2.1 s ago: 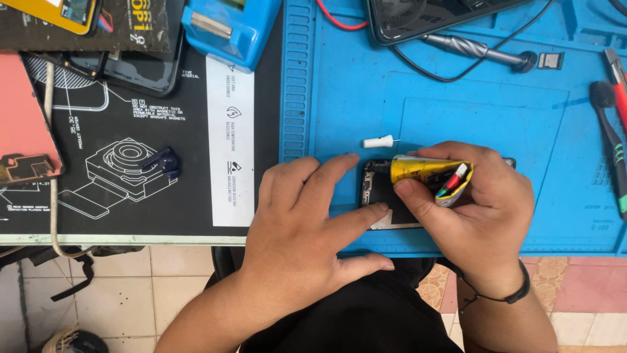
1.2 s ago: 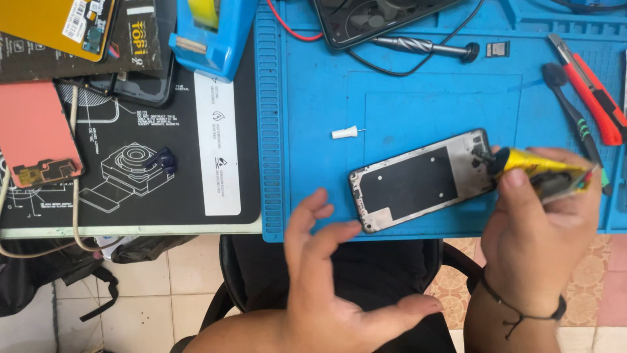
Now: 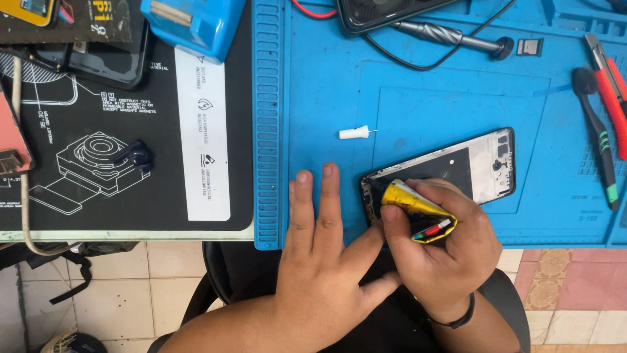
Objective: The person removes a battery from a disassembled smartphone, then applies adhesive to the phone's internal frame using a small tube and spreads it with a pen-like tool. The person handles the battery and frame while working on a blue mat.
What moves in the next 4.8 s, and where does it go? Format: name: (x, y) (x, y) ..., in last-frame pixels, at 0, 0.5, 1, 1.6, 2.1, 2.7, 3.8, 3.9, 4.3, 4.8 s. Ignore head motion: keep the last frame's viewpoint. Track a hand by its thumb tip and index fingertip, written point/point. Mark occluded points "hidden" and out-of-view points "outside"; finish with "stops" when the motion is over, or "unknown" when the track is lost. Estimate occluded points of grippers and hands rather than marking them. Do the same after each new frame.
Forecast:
yellow glue tube: (416, 208) (418, 208) (417, 207) (419, 208) (423, 208) (416, 209) (434, 204) (428, 205) (441, 203) (438, 202)
right hand: (388, 200)/(427, 185) (386, 198)/(429, 186) (389, 198)/(430, 188) (390, 196)/(433, 188) (394, 196)/(437, 188) (392, 199)/(435, 190) (407, 193)/(451, 187) (405, 196)/(449, 189) (411, 191)/(455, 188) (416, 190)/(459, 184)

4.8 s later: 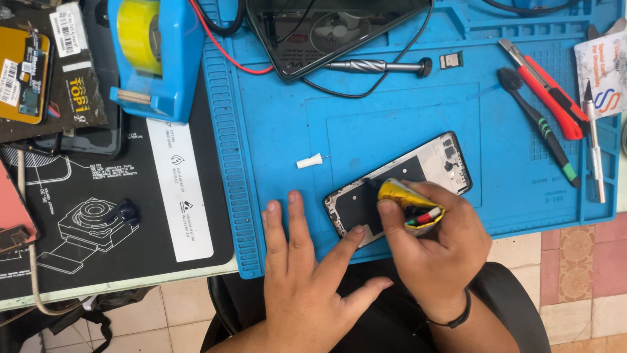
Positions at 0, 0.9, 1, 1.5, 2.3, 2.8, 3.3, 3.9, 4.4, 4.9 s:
yellow glue tube: (408, 204) (419, 198) (411, 203) (411, 202) (430, 193) (431, 193) (442, 188) (437, 190) (434, 190) (447, 182)
right hand: (387, 197)/(422, 185) (393, 193)/(429, 182) (390, 196)/(425, 185) (390, 194)/(427, 184) (407, 185)/(441, 176) (410, 183)/(442, 179) (417, 181)/(450, 174) (414, 181)/(450, 174) (413, 182)/(448, 172) (425, 173)/(457, 169)

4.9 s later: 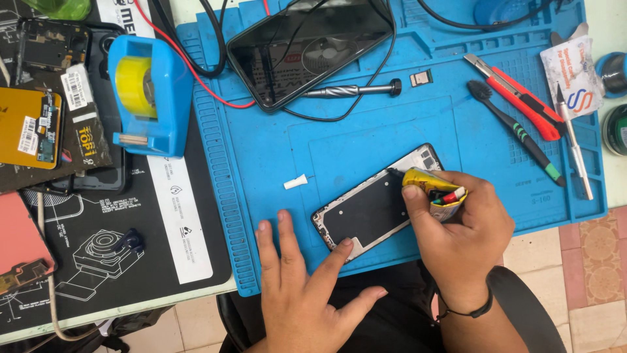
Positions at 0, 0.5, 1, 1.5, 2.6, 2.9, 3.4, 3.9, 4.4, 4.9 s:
yellow glue tube: (432, 190) (445, 185) (441, 186) (446, 184) (461, 175) (463, 173) (465, 171) (469, 170) (482, 180) (531, 177)
left hand: (380, 294)/(345, 246) (380, 294)/(345, 247) (380, 293)/(344, 246) (380, 293)/(344, 246) (379, 292)/(343, 247) (378, 291)/(343, 247) (379, 292)/(343, 247) (380, 290)/(344, 246) (376, 293)/(340, 246) (299, 193)/(304, 163)
right hand: (411, 183)/(440, 177) (421, 179)/(447, 177) (418, 180)/(448, 172) (423, 177)/(449, 173) (437, 167)/(461, 168) (439, 165)/(464, 168) (443, 164)/(468, 165) (447, 160)/(472, 165) (462, 174)/(487, 178) (513, 178)/(524, 168)

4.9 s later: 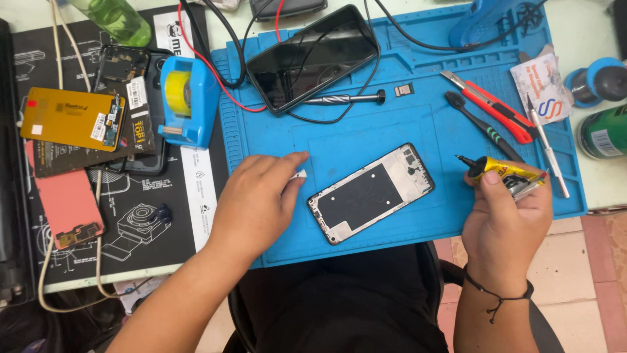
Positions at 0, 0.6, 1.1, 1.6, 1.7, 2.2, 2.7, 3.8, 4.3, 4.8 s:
yellow glue tube: (506, 175) (471, 242) (423, 253) (440, 221) (436, 196) (375, 161) (378, 162) (385, 163) stops
small white cap with pin: (299, 175) (240, 162) (242, 217) stops
left hand: (298, 181)/(302, 155) (312, 163)/(308, 137) (321, 215)/(322, 163) (388, 298)/(351, 226) (385, 282)/(350, 220) (390, 286)/(357, 223) (391, 282)/(363, 225) (389, 278)/(361, 225) stops
right hand: (490, 175)/(501, 167) (468, 247)/(462, 229) (414, 266)/(415, 242) (425, 227)/(431, 206) (416, 207)/(430, 185) (357, 167)/(379, 146) (359, 165)/(380, 148) (366, 164)/(389, 149) stops

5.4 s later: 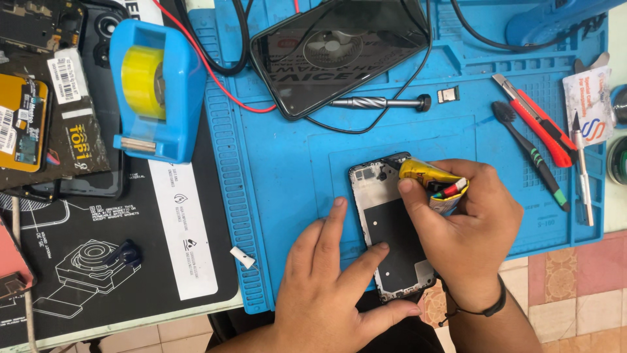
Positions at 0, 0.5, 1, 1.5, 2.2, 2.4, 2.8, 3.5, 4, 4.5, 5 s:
yellow glue tube: (432, 180) (442, 180) (450, 178) (457, 177) (456, 182) (495, 192) (536, 272) (489, 301) (538, 233) (482, 205) (395, 244)
silver and black phone frame: (392, 226) (392, 226) (392, 226) (392, 226) (392, 226) (392, 226) (392, 226) (403, 229) (405, 235) (403, 214) (403, 209)
left hand: (414, 313)/(379, 250) (415, 315)/(379, 252) (416, 314)/(379, 252) (415, 314)/(378, 253) (409, 311)/(376, 250) (408, 310)/(373, 243) (401, 227)/(346, 152) (414, 147)/(381, 87) (348, 272)/(317, 201) (400, 298)/(364, 254) (392, 300)/(373, 245)
right hand: (407, 178)/(440, 173) (414, 176)/(448, 168) (422, 175)/(454, 170) (429, 172)/(459, 172) (431, 175)/(463, 179) (467, 193)/(499, 184) (530, 283)/(516, 262) (486, 310)/(477, 283) (523, 244)/(531, 217) (452, 204)/(486, 190) (372, 238)/(399, 227)

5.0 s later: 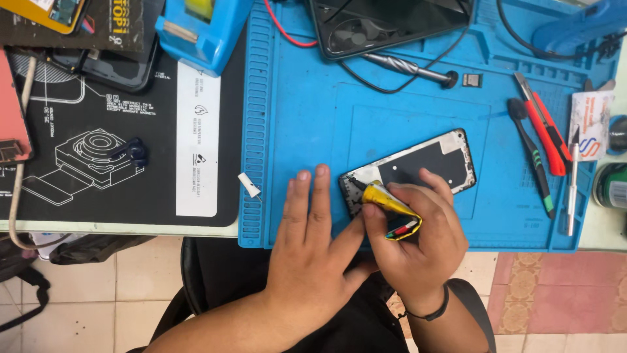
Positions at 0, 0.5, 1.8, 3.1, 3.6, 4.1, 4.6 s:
yellow glue tube: (391, 208) (390, 207) (397, 205) (400, 203) (411, 197) (422, 193) (421, 192)
left hand: (373, 269)/(368, 209) (379, 275)/(374, 214) stops
right hand: (370, 201)/(399, 190) (368, 200)/(395, 189) (372, 195)/(402, 187) (376, 194)/(406, 183) (388, 189)/(419, 181) (398, 186)/(428, 179) (397, 185)/(428, 178)

